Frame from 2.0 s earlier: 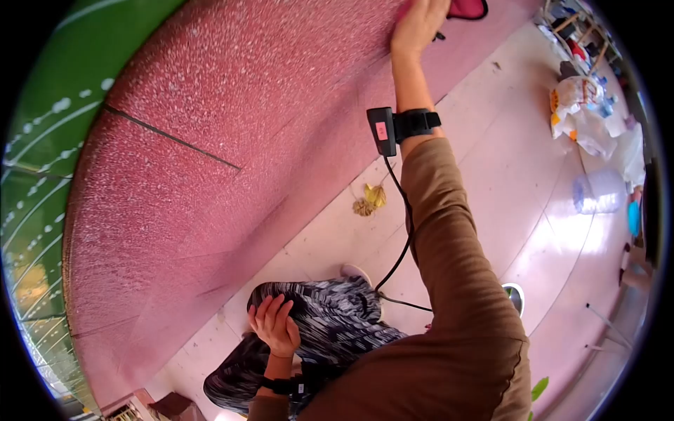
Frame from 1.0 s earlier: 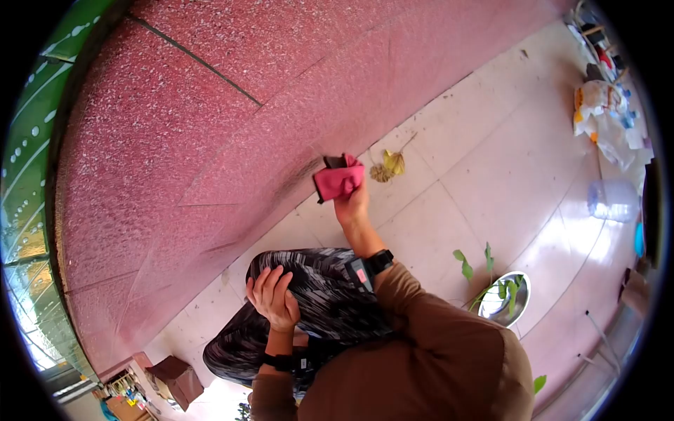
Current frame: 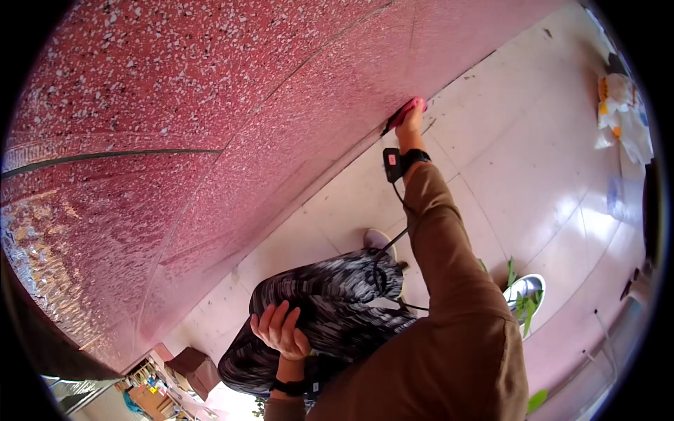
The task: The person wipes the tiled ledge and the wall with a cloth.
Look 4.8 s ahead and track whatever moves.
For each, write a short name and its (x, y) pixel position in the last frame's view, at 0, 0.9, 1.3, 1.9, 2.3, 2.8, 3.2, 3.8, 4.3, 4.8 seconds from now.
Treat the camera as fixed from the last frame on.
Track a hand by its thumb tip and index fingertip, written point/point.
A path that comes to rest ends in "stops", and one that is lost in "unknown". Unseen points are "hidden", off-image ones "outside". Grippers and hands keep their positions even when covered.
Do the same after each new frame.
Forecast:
pink cloth with black trim: (406, 112) (275, 230) (297, 306) (250, 319) (294, 320) hidden (217, 189) hidden (361, 125) outside
left hand: (297, 330)/(294, 310) (282, 335)/(281, 324) (287, 349)/(261, 341) (238, 314)/(231, 302) (326, 356)/(295, 329) (273, 315)/(267, 307) (259, 297)/(254, 285) (260, 314)/(261, 306) (264, 311)/(264, 304) (266, 315)/(266, 309)
right hand: (418, 101)/(409, 101) (288, 212)/(269, 212) (293, 308)/(266, 272) (335, 286)/(327, 252) (331, 289)/(292, 281) unknown

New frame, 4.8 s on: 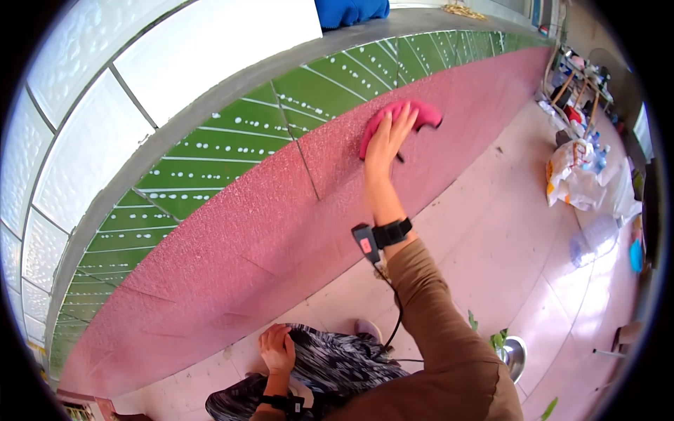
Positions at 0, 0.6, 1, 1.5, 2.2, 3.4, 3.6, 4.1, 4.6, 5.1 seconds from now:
pink cloth with black trim: (395, 122) (428, 137) (336, 240) (285, 233) (204, 166) (206, 189) (120, 268) (144, 252) (357, 120) outside
left hand: (287, 336)/(288, 331) (288, 334)/(288, 329) (288, 338)/(287, 332) (216, 346)/(198, 332) (108, 311)/(57, 276) (101, 303)/(60, 284) stops
right hand: (389, 117)/(408, 109) (428, 125)/(437, 125) (351, 227)/(351, 231) (304, 218)/(284, 203) (213, 211)/(183, 194) (213, 204)/(165, 197) (140, 273)/(97, 280) (155, 250)/(123, 262) (348, 95)/(326, 59) unknown

